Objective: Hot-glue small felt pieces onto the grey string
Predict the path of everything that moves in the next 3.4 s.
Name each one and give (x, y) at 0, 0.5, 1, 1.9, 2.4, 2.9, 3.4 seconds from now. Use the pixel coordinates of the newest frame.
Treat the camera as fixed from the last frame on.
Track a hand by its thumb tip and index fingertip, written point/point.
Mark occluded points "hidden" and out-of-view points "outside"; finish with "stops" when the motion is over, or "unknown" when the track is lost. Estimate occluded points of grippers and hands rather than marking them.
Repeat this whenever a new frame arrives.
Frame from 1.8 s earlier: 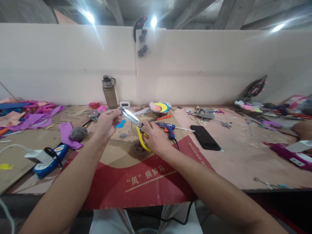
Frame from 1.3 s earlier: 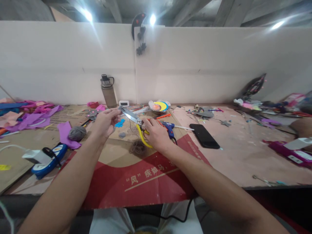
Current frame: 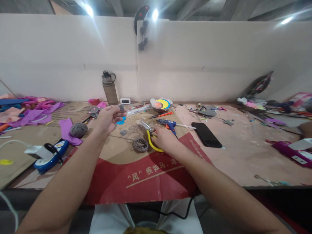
blue hot glue gun: (169, 124) (169, 124) (170, 122) (158, 116) (156, 118) (155, 118) (148, 124)
small grey felt piece: (122, 108) (125, 108) (125, 112) (133, 113) stops
left hand: (121, 108)/(121, 108) (127, 109)/(127, 109) (128, 112)/(127, 113) (135, 114)/(133, 117) stops
right hand: (154, 137)/(154, 133) (166, 123)/(171, 123) (169, 124)/(170, 124) (156, 125)/(154, 120) (154, 127)/(153, 122) (154, 128)/(152, 123) (153, 133)/(148, 121)

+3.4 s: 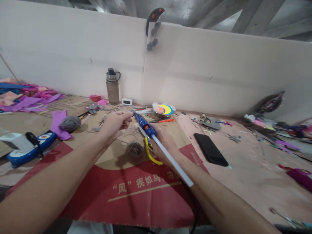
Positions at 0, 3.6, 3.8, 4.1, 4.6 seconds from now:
blue hot glue gun: (146, 126) hidden hidden (155, 120) (154, 121)

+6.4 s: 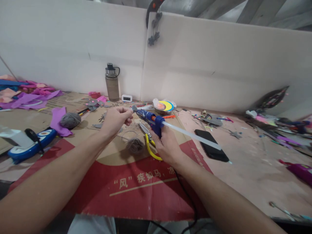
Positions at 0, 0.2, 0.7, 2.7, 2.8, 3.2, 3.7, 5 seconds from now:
blue hot glue gun: (153, 120) (153, 120) (153, 120) (152, 120) (149, 122) (142, 130) (149, 123) (150, 122)

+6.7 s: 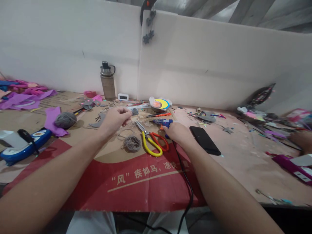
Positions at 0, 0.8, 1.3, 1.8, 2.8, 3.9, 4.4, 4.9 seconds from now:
scissors with yellow and red handles: (147, 135) (147, 135) (147, 135) (147, 135) (147, 135) (147, 135) (145, 134) (158, 107)
small grey felt piece: (135, 112) (145, 124) (146, 124) (146, 126) (148, 123) (137, 112) (123, 106) (124, 106)
left hand: (133, 114)/(130, 117) (144, 125)/(142, 128) (144, 124)/(142, 128) (144, 128)/(143, 129) (146, 118)/(146, 124) (137, 115)/(135, 115) (126, 109)/(123, 109) (126, 108)/(125, 110)
right hand: (163, 126)/(168, 130) (147, 127)/(149, 128) (148, 127)/(149, 127) (145, 127)/(148, 130) (150, 121)/(152, 125) (150, 121)/(153, 130) (152, 143)/(151, 139) (151, 124)/(150, 103)

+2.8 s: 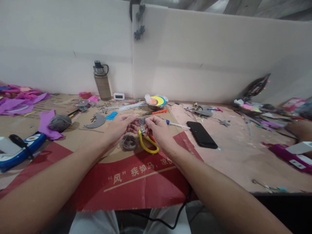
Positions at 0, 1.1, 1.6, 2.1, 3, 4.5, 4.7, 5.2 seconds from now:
scissors with yellow and red handles: (143, 133) (143, 133) (141, 132) (151, 104) (142, 120) (143, 121) stops
small grey felt piece: (142, 121) (130, 111) (116, 105) (118, 106) (122, 110) stops
left hand: (139, 116)/(140, 122) (131, 114)/(129, 114) (120, 108)/(116, 108) (119, 108)/(118, 109) (126, 113)/(122, 112) (124, 113)/(121, 113) (123, 112)/(119, 112) (125, 114)/(121, 114)
right hand: (145, 119)/(146, 123) (144, 119)/(148, 128) (148, 141)/(147, 137) (146, 122)/(143, 101) (142, 127)/(142, 115) (143, 129)/(141, 119) (140, 129)/(141, 119) (139, 129)/(141, 120)

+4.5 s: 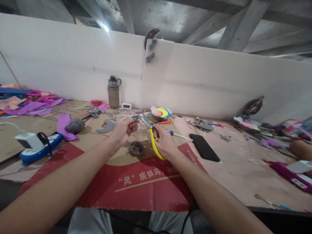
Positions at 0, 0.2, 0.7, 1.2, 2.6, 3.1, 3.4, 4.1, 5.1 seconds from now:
scissors with yellow and red handles: (152, 129) (151, 130) (151, 130) (153, 126) (156, 122) (157, 121) (153, 125) (152, 128) (155, 126)
small grey felt piece: (136, 118) (135, 118) (136, 119) (139, 117) (148, 127) (146, 125) (142, 121) stops
left hand: (137, 120)/(134, 120) (137, 120)/(133, 119) (139, 121)/(135, 121) (141, 120)/(138, 121) (152, 130)/(146, 131) (149, 127)/(145, 129) (142, 122)/(141, 123) (139, 121)/(140, 120) (141, 121)/(138, 120)
right hand: (151, 136)/(150, 127) (149, 136)/(150, 127) (149, 136)/(150, 128) (150, 132)/(153, 122) (151, 129)/(152, 118) (152, 129)/(154, 118) (154, 135)/(153, 122) (154, 135)/(154, 125) (153, 132)/(153, 125)

